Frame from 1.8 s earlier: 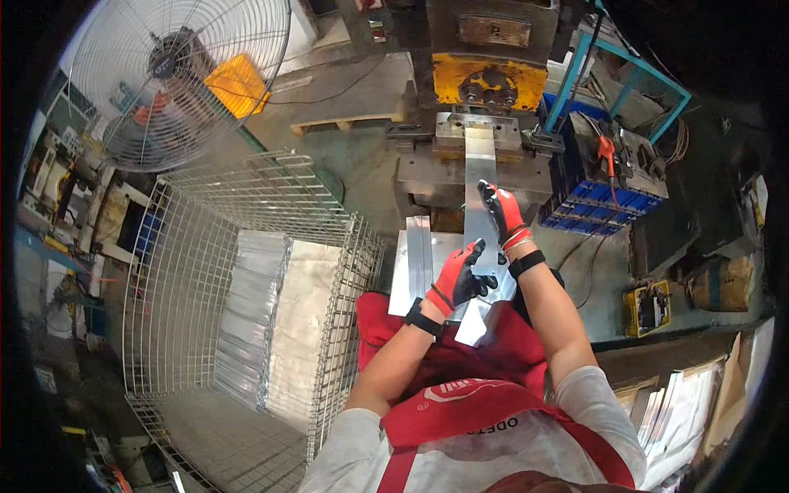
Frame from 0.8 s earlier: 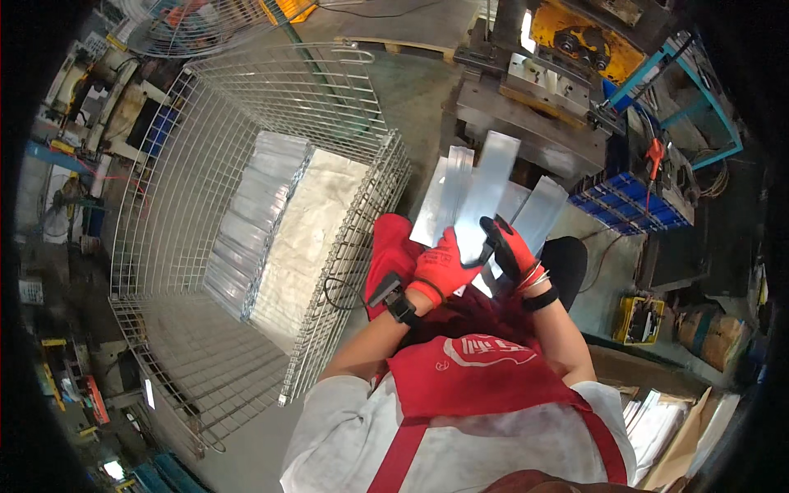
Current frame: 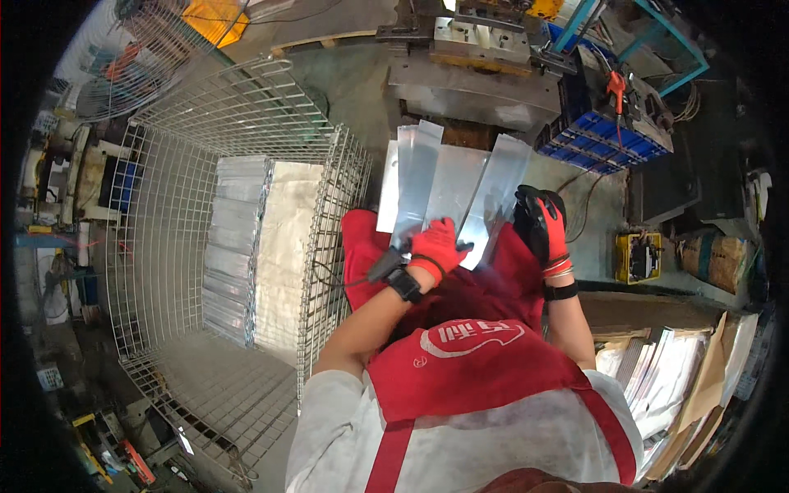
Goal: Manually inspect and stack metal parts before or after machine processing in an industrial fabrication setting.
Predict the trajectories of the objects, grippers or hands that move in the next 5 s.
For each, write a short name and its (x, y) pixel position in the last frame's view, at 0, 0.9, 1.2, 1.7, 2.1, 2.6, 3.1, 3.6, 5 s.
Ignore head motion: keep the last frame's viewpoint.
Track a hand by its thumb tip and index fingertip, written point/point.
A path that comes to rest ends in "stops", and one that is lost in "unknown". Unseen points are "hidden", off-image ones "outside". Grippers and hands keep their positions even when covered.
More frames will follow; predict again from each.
flat silver metal strip: (493, 201) (500, 196) (500, 182) (493, 123) (481, 109) (484, 110) (485, 106) (489, 96) (489, 105)
left hand: (467, 251)/(445, 224) (477, 247)/(465, 231) (469, 240)/(470, 227) (467, 189)/(465, 182) (456, 177)/(459, 176) (473, 163)/(472, 174) (474, 174)/(475, 175) (479, 170)/(479, 164) (476, 153)/(478, 165)
right hand: (530, 204)/(525, 195) (525, 206)/(522, 194) (518, 178)/(507, 163) (496, 125)/(483, 113) (482, 106)/(473, 100) (485, 108)/(474, 102) (479, 109)/(478, 116) (485, 94)/(482, 105) (486, 111)/(481, 119)

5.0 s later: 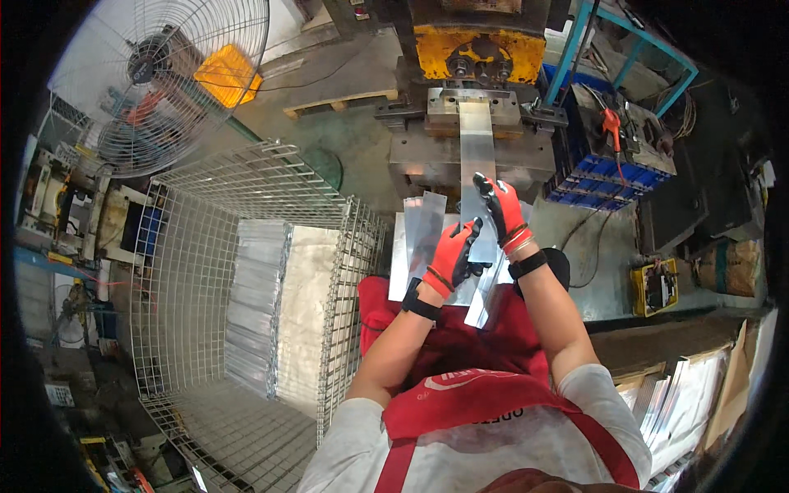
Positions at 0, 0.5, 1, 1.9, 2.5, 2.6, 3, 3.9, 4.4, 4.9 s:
flat silver metal strip: (478, 182) (478, 182) (475, 186) (453, 255) (476, 180) (476, 179) (477, 181) (479, 182) (490, 214) (481, 264)
left hand: (474, 224)/(477, 235) (470, 225)/(476, 229) (471, 235)/(475, 230) (423, 268)/(406, 235) (482, 257)/(478, 225) (482, 262)/(478, 220) (479, 272)/(484, 217) (480, 241)/(482, 229) (490, 259)/(498, 269) (477, 336)/(445, 291)
right hand: (482, 179)/(479, 188) (483, 180)/(477, 188) (486, 178)/(477, 177) (501, 251)/(498, 235) (483, 159)/(484, 171) (481, 158)/(482, 168) (486, 162)/(477, 157) (484, 165)/(476, 170) (502, 210)/(494, 191) (485, 256)/(481, 261)

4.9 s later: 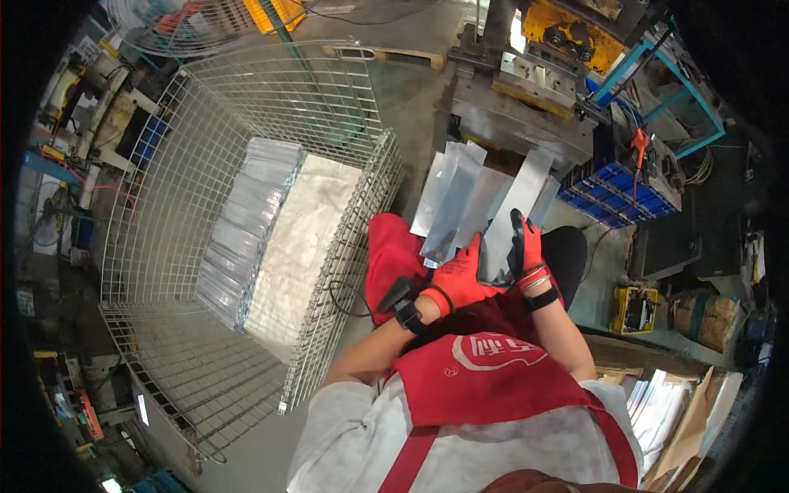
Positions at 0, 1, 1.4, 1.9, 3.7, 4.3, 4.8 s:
flat silver metal strip: (515, 217) (462, 199) (463, 198) (477, 178) stops
flat silver metal strip: hidden (524, 220) (524, 220) (519, 230) (541, 197) (522, 150) (525, 145)
left hand: (497, 286)/(474, 236) (434, 252)/(417, 253) (443, 264)/(429, 260) (465, 262)/(448, 256) (506, 251)/(508, 216) (499, 212)/(507, 183) (527, 187)/(534, 195)
right hand: (514, 215)/(507, 220) (468, 210)/(478, 213) (464, 212)/(468, 208) (524, 217)/(557, 201) (560, 185)/(557, 182) (536, 136)/(528, 140) (536, 128)/(533, 135)

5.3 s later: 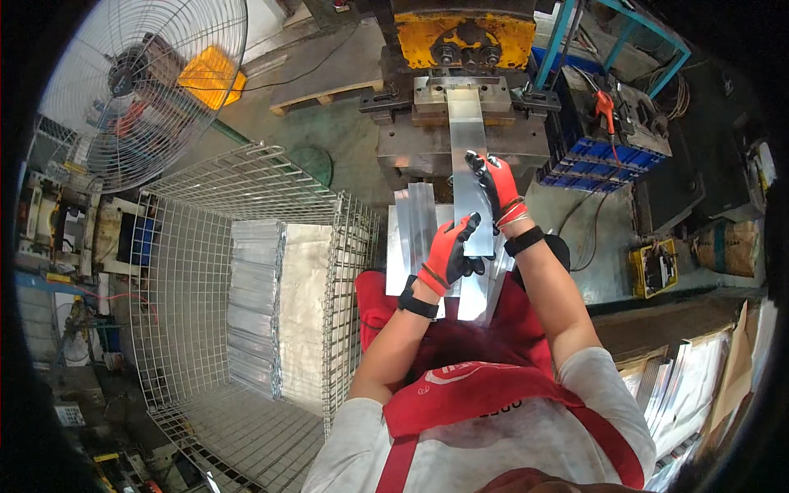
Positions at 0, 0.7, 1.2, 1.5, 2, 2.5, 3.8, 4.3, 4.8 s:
flat silver metal strip: (470, 173) (472, 172) (472, 171) (462, 192) (483, 203) (470, 169) stops
left hand: (478, 230)/(482, 223) (487, 255)/(476, 213) (489, 260)/(483, 215) (449, 261)/(443, 260) (404, 238)/(377, 207) (465, 258)/(466, 219) (487, 266)/(477, 207) stops
right hand: (472, 155)/(474, 168) (475, 154)/(467, 152) (478, 153)/(469, 150) (478, 201)/(503, 154) (488, 208)/(486, 203) (470, 141)/(468, 146) (475, 145)/(468, 147) (477, 147)/(469, 144) (474, 146)/(470, 154)

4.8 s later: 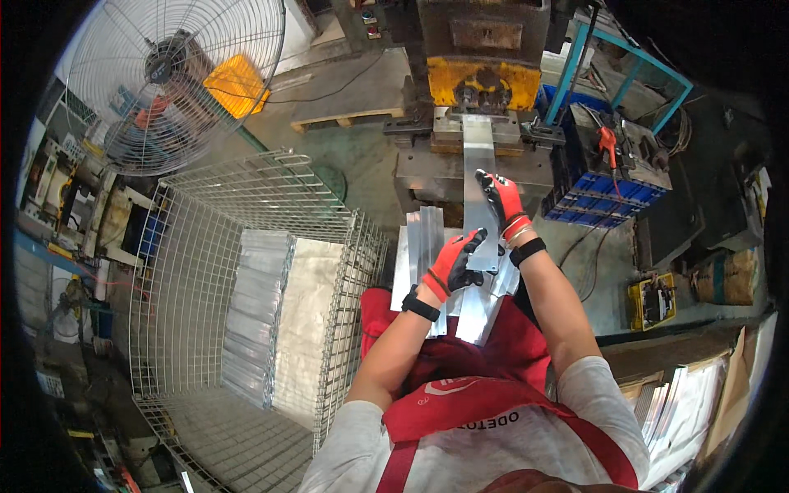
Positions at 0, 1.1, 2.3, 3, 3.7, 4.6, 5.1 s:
flat silver metal strip: (480, 194) (436, 292) (427, 255) stops
flat silver metal strip: hidden hidden (494, 281) (491, 225) (478, 193) stops
left hand: (488, 284)/(484, 231) (456, 320)/(453, 315) (488, 296)/(469, 284) (476, 264)/(480, 265) (475, 247)/(484, 241) (475, 234)/(492, 245) (476, 236)/(484, 246)
right hand: (483, 175)/(480, 183) (466, 281)/(463, 270) (524, 267)/(523, 256) (498, 186)/(495, 193) (484, 178)/(482, 187) stops

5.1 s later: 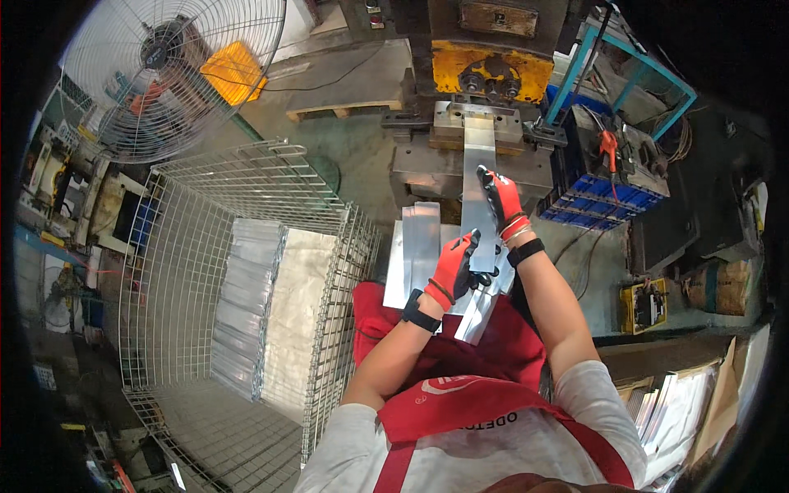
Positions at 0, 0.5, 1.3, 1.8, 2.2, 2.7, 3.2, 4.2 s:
flat silver metal strip: (478, 192) (477, 196) (473, 220) (447, 252) (486, 201) (478, 194) (476, 194) (484, 213)
left hand: (472, 234)/(479, 245) (470, 233)/(486, 243) (455, 270)/(455, 267) (405, 258)/(396, 225) (457, 260)/(470, 251) (484, 284)/(479, 228) (474, 277)/(478, 228) (482, 289)/(483, 261)
right hand: (483, 173)/(478, 180) (482, 173)/(478, 183) (481, 198)/(507, 164) (490, 263)/(487, 239) (488, 183)/(487, 189) (485, 172)/(477, 171) (481, 173)/(476, 182) (496, 198)/(487, 197)

